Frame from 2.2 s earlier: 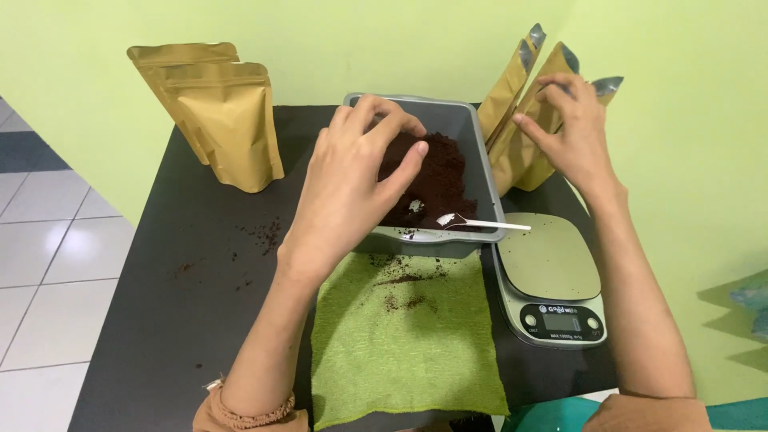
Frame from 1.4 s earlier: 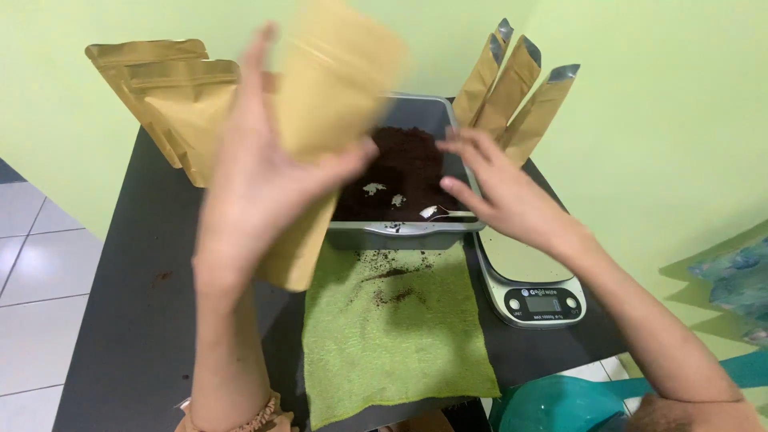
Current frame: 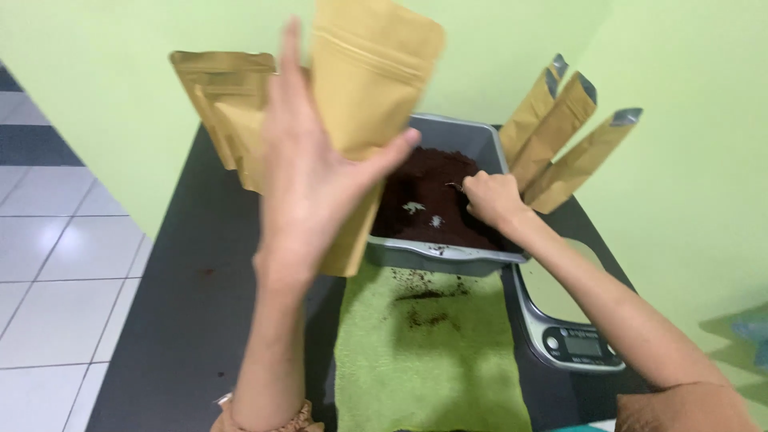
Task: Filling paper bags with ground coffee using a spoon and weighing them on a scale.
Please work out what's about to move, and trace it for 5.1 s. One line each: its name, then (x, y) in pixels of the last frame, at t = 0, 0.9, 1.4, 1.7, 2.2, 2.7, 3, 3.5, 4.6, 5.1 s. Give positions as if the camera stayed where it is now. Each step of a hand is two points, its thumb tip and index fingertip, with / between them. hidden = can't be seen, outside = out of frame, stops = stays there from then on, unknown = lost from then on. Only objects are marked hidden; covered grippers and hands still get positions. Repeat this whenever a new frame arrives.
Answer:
kraft paper pouch: (354, 126) (344, 126) (348, 132) (343, 125) (347, 127) (351, 133) (348, 132) (347, 129) (360, 131) (364, 142)
white-handled spoon: (462, 188) (423, 172) (436, 199) (415, 205) (409, 189) (462, 228) (458, 187) (449, 195) (470, 190) (444, 212)
left hand: (424, 133)/(283, 19) (404, 122)/(272, 12) (407, 127)/(281, 15) (406, 124)/(276, 9) (408, 126)/(276, 14) (410, 127)/(287, 17) (408, 129)/(281, 16) (408, 126)/(284, 14) (418, 130)/(303, 24) (419, 149)/(323, 41)
right hand: (477, 199)/(479, 197) (437, 176)/(426, 171) (441, 195)/(453, 203) (412, 205)/(420, 208) (419, 187)/(416, 187) (468, 223)/(477, 227) (488, 187)/(468, 188) (453, 195)/(468, 198) (500, 190)/(491, 201) (446, 209)/(451, 219)

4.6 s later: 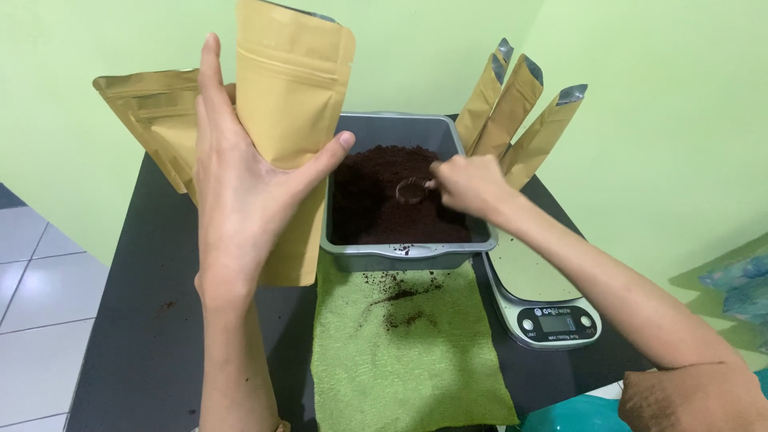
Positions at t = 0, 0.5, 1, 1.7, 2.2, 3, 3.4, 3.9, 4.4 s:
kraft paper pouch: (288, 142) (298, 152) (319, 163) (325, 197) (344, 199) (288, 148) (293, 140) (320, 173) (330, 190)
white-handled spoon: (428, 184) (408, 209) (415, 205) (481, 173) (443, 186) (437, 175) (398, 201) (408, 217) (466, 185)
left hand: (350, 133)/(203, 35) (357, 153)/(234, 50) (374, 180)/(287, 88) (353, 233)/(352, 157) (370, 236)/(376, 161) (335, 138)/(250, 86) (342, 142)/(251, 60) (359, 201)/(323, 124) (357, 228)/(349, 151)
right hand: (461, 178)/(454, 191) (412, 204)/(418, 213) (419, 196)/(427, 210) (494, 170)/(492, 184) (450, 179)/(449, 192) (455, 170)/(448, 183) (408, 197)/(408, 205) (414, 207)/(418, 226) (481, 180)/(477, 194)

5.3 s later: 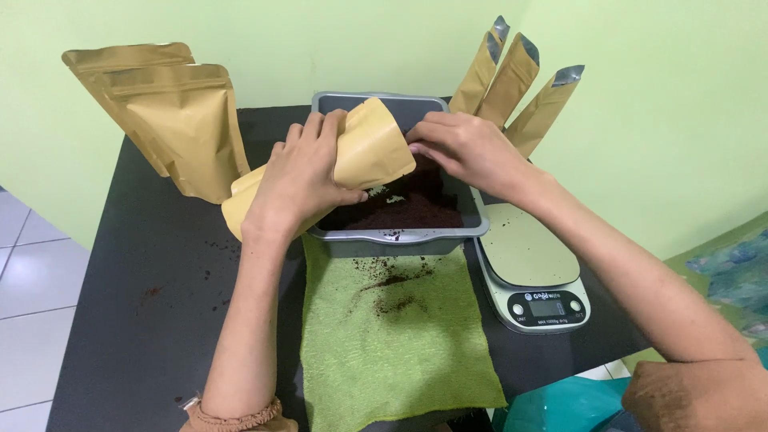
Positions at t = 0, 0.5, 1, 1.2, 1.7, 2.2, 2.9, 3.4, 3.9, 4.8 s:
kraft paper pouch: (334, 162) (267, 121) (286, 119) (301, 122) (313, 155) (317, 174) (329, 168) (271, 132) (283, 129) (312, 154)
white-handled spoon: (414, 149) (431, 165) (394, 183) (440, 188) (400, 203) (443, 169) (429, 155) (421, 146) (387, 177) (407, 192)
left hand: (358, 203)/(342, 118) (317, 105)/(234, 61) (340, 106)/(234, 32) (351, 119)/(265, 43) (364, 172)/(319, 96) (356, 210)/(338, 132) (364, 207)/(350, 122) (316, 130)/(232, 63) (325, 127)/(243, 59) (350, 186)/(317, 98)
right hand: (414, 147)/(414, 145) (438, 161)/(449, 170) (419, 170)/(403, 179) (457, 175)/(466, 183) (401, 194)/(402, 202) (454, 164)/(452, 177) (406, 144)/(402, 137) (438, 146)/(435, 159) (424, 169)/(400, 171) (416, 187)/(412, 197)

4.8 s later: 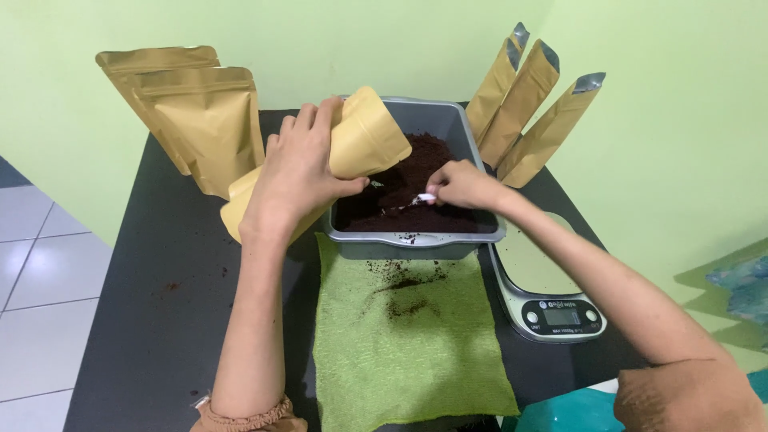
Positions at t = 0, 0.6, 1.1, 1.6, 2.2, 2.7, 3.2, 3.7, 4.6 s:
kraft paper pouch: (330, 158) (332, 177) (337, 161) (309, 127) (325, 133) (340, 155) (336, 168) (340, 171) (307, 127)
white-handled spoon: (421, 198) (463, 158) (428, 125) (405, 171) (456, 204) (414, 210) (468, 168) (414, 156) (404, 174)
left hand: (367, 191)/(337, 104) (365, 214)/(363, 133) (377, 184)/(340, 105) (358, 122)/(268, 53) (371, 129)/(290, 62) (383, 176)/(344, 97) (361, 209)/(354, 123) (365, 209)/(363, 123) (355, 106)/(270, 57)
right hand: (431, 193)/(427, 203) (479, 150)/(485, 169) (448, 127)/(444, 126) (432, 174)/(421, 172) (466, 198)/(480, 203) (420, 201)/(420, 215) (484, 164)/(475, 174) (413, 159)/(402, 155) (446, 167)/(420, 173)

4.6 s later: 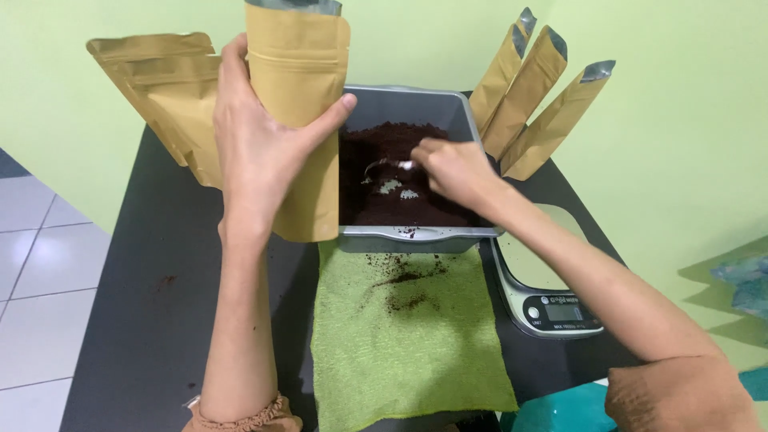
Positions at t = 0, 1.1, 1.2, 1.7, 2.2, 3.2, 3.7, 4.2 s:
kraft paper pouch: (300, 118) (334, 151) (335, 154) (335, 167) (327, 149) (316, 122) (320, 122) (322, 125)
white-handled spoon: (404, 166) (439, 180) (456, 173) (461, 149) (463, 106) (432, 172) (401, 170) (448, 172)
left hand: (351, 96)/(261, 43) (369, 178)/(336, 92) (371, 187)/(343, 98) (365, 205)/(370, 119) (364, 171)/(320, 86) (357, 116)/(275, 45) (359, 119)/(285, 49) (358, 130)/(296, 54)
right hand: (447, 159)/(421, 165) (449, 177)/(443, 185) (466, 170)/(462, 178) (480, 141)/(478, 157) (478, 110)/(475, 110) (456, 170)/(452, 175) (413, 163)/(423, 175) (470, 164)/(471, 172)

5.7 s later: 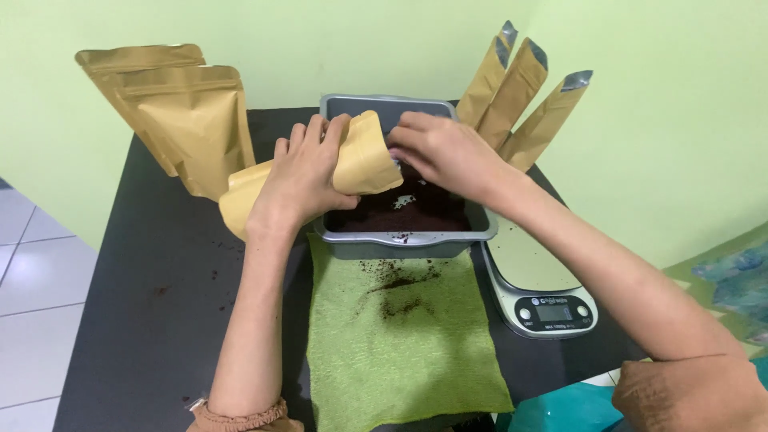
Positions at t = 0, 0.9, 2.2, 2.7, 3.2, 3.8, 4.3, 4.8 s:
kraft paper pouch: (324, 170) (324, 144) (452, 301) (445, 308) (623, 218) (572, 192) stops
white-handled spoon: (396, 156) (439, 223) (448, 225) stops
left hand: (355, 212)/(346, 123) (389, 158)/(316, 61) (421, 337)/(416, 314) (416, 348)/(416, 330) (404, 356)/(408, 340) (401, 346)/(407, 343) (397, 344)/(400, 338) (343, 382)/(349, 361)
right hand: (397, 153)/(394, 152) (456, 202)/(448, 188) (492, 330)/(482, 302) (504, 330)/(491, 324) (653, 248)/(663, 263) (647, 232)/(640, 219) (636, 268)/(629, 274) (636, 271)/(626, 282)

